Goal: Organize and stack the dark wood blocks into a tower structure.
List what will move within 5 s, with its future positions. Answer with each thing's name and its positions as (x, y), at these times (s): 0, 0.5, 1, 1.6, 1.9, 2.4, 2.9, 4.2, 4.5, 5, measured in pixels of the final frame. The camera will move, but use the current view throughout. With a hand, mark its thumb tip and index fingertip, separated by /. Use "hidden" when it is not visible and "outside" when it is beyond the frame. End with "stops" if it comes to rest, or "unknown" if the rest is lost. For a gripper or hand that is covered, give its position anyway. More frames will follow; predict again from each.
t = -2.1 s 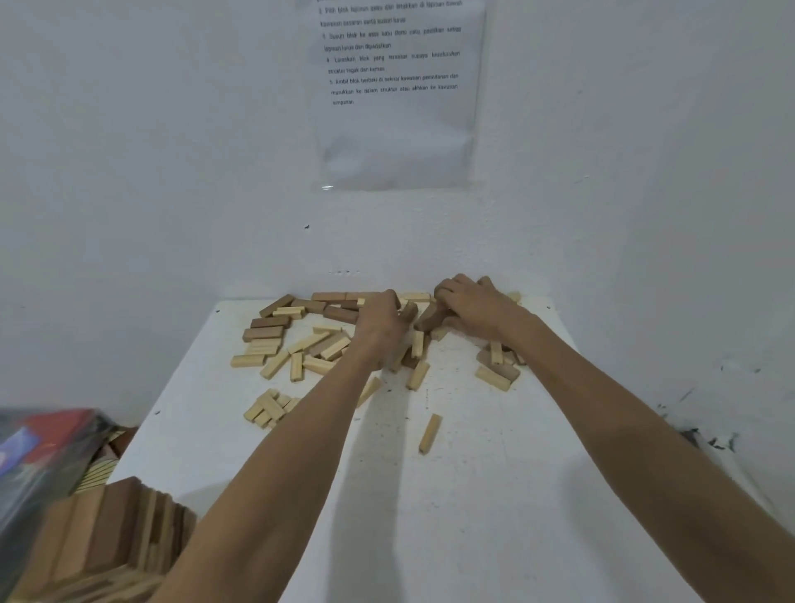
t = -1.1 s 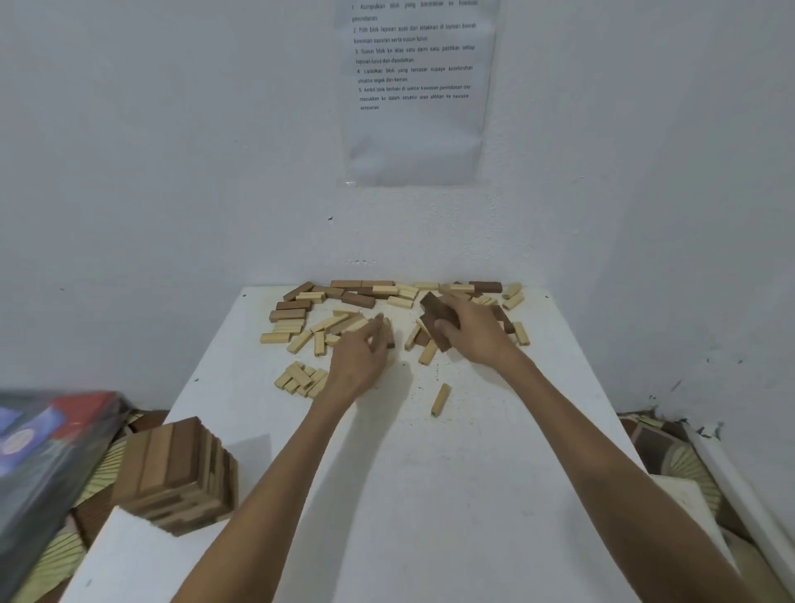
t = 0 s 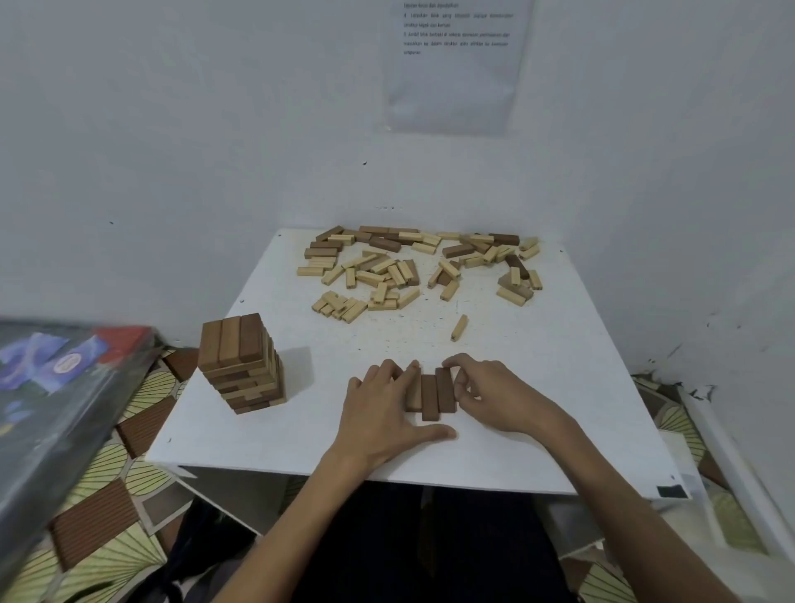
row of three dark and tan wooden blocks: (430, 394) (429, 396) (429, 402) (428, 402) (428, 403) (428, 403) (428, 402) (414, 349) (355, 315) (228, 308)
left hand: (456, 428)/(419, 360) (453, 426)/(416, 378) (423, 428)/(416, 370) (420, 423)/(417, 378) (423, 424)/(419, 381) (417, 424)/(418, 379) (415, 425)/(413, 382) (396, 378)/(392, 330) (333, 343)/(333, 299) (205, 332)/(211, 291)
right hand: (458, 386)/(443, 362) (450, 405)/(449, 381) (439, 428)/(437, 382) (445, 426)/(439, 380) (447, 428)/(442, 386) (447, 428)/(443, 386) (448, 429)/(444, 388) (435, 373)/(429, 323) (378, 340)/(377, 293) (250, 332)/(247, 286)

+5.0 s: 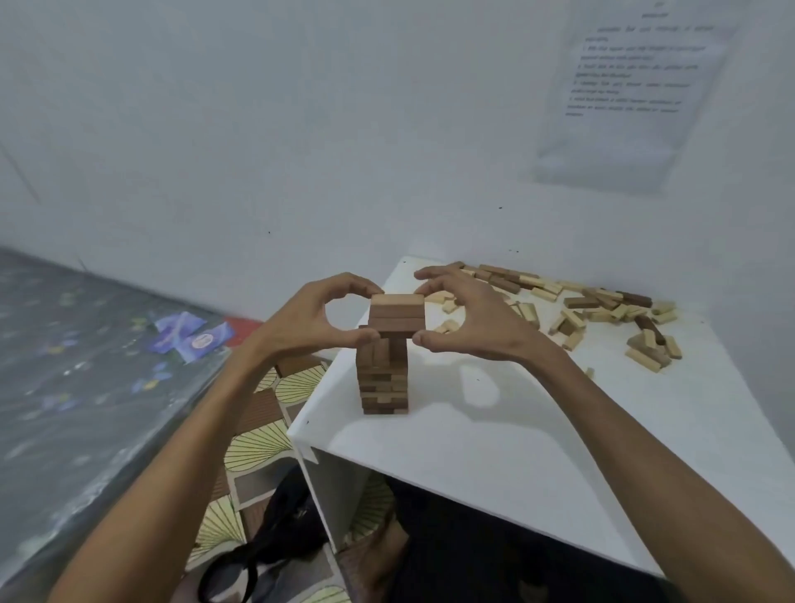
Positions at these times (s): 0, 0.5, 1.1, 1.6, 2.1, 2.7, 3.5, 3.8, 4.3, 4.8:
row of three dark and tan wooden blocks: (397, 315) (381, 327) (380, 333) stops
left hand: (377, 331)/(381, 298) (362, 345)/(364, 312) (362, 353)/(364, 321) (363, 354)/(364, 321) (367, 342)/(370, 301) (512, 300)/(499, 280) (454, 277)/(451, 272) (451, 282)/(444, 275) (475, 282)/(470, 275) (482, 287)/(474, 278)
right hand: (415, 338)/(415, 299) (399, 349)/(398, 311) (398, 355)/(397, 318) (400, 358)/(399, 321) (402, 356)/(406, 300) (519, 314)/(521, 305) (499, 274)/(508, 278) (500, 277)/(507, 282) (511, 284)/(513, 285) (510, 279)/(512, 280)

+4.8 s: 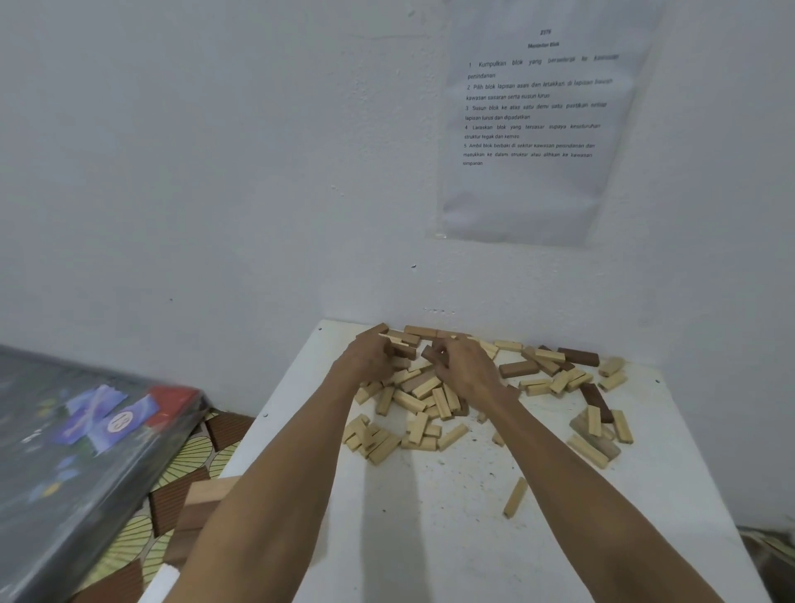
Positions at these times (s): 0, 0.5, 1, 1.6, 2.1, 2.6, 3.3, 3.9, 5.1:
row of three brown wooden blocks: (435, 353) (397, 348) (401, 350) (470, 517) (473, 590) (479, 583) outside stops
left hand: (401, 364)/(392, 353) (358, 362)/(356, 351) (376, 346)/(366, 353) (433, 494)/(430, 472) outside/(439, 541) outside/(464, 517) outside/(484, 596) outside/(467, 585) outside/(467, 585)
right hand: (431, 354)/(438, 350) (409, 354)/(410, 343) (401, 350)/(405, 346) (472, 535)/(505, 556) outside/(530, 562) outside/(503, 543) outside outside/(490, 592) outside/(490, 594)

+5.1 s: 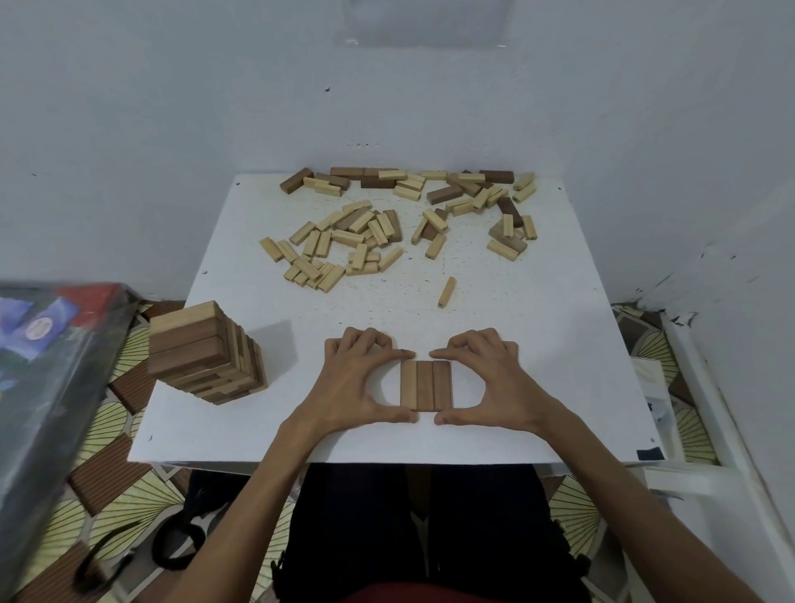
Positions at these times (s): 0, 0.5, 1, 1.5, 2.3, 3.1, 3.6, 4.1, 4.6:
row of three brown wooden blocks: (425, 385) (427, 386) (422, 390) (349, 366) (157, 326) (167, 332) (169, 331) (177, 329) (177, 329)
left hand: (421, 418)/(415, 352) (431, 414)/(424, 359) (428, 421)/(421, 362) (357, 407)/(347, 330) (165, 356)/(163, 295) (169, 360)/(170, 304) (172, 365)/(172, 300) (166, 389)/(152, 288) (226, 321)/(225, 273)
right hand: (435, 419)/(432, 354) (432, 415)/(431, 359) (429, 421)/(429, 364) (363, 409)/(355, 329) (170, 358)/(172, 293) (185, 361)/(181, 302) (182, 367)/(178, 297) (215, 375)/(200, 283) (281, 311)/(271, 278)

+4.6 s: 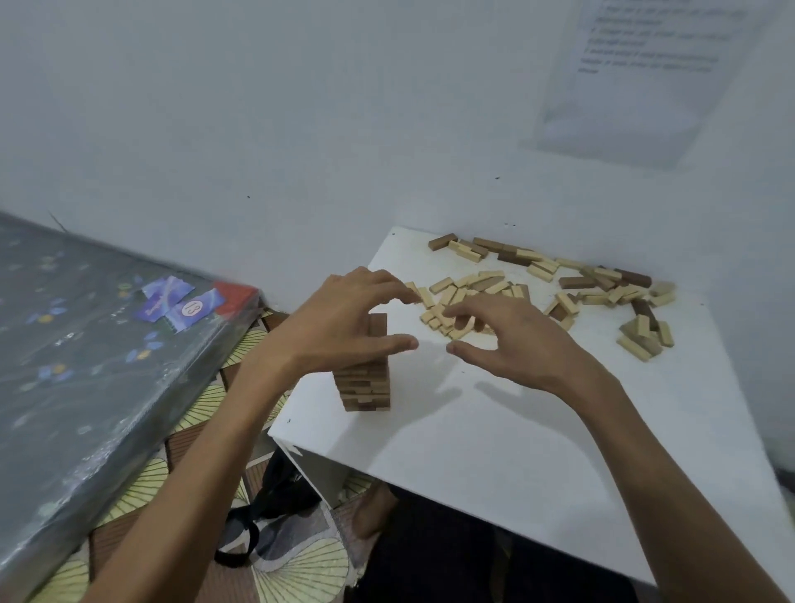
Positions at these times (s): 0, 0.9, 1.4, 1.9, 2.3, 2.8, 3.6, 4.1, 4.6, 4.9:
row of three light tan wooden blocks: hidden hidden hidden hidden hidden (525, 282) (542, 289) (520, 420) (515, 434) (516, 436)
left hand: (419, 337)/(418, 300) (479, 278)/(482, 283) (478, 284)/(482, 294) (479, 285)/(483, 290) (489, 278)/(485, 287) (519, 282)/(495, 291) (527, 300)/(508, 296) (520, 427)/(510, 401) (495, 454)/(502, 401) (505, 462)/(503, 408)
right hand: (450, 344)/(445, 314) (558, 310)/(547, 306) (540, 298)/(536, 278) (536, 297)/(532, 290) (532, 284)/(546, 279) (543, 286)/(545, 283) (557, 298)/(558, 289) (544, 431)/(547, 402) (550, 477)/(553, 396) (536, 472)/(533, 417)

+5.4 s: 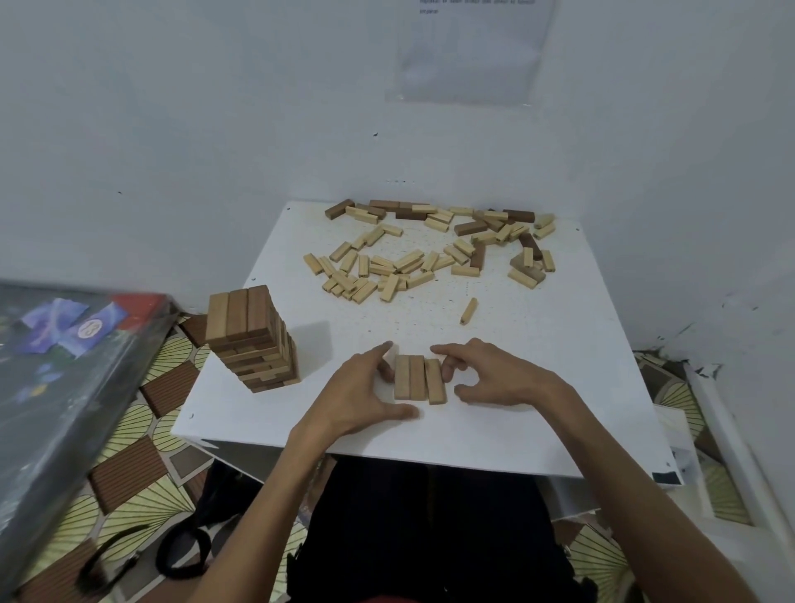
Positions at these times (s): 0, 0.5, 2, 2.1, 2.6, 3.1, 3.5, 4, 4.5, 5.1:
row of three light tan wooden blocks: (419, 378) (420, 375) (420, 379) (421, 380) (420, 380) (419, 380) (423, 379) (418, 307) (293, 267) (230, 300)
left hand: (424, 408)/(395, 343) (433, 395)/(407, 357) (407, 404)/(405, 360) (408, 404)/(406, 361) (405, 404)/(405, 357) (407, 406)/(403, 361) (410, 406)/(406, 362) (399, 338)/(395, 283) (270, 296)/(271, 246) (209, 326)/(208, 282)
right hand: (453, 390)/(433, 348) (433, 391)/(422, 352) (432, 403)/(430, 354) (435, 405)/(432, 358) (437, 404)/(434, 360) (436, 404)/(433, 359) (439, 404)/(439, 358) (445, 337)/(443, 281) (322, 297)/(321, 243) (253, 321)/(253, 274)

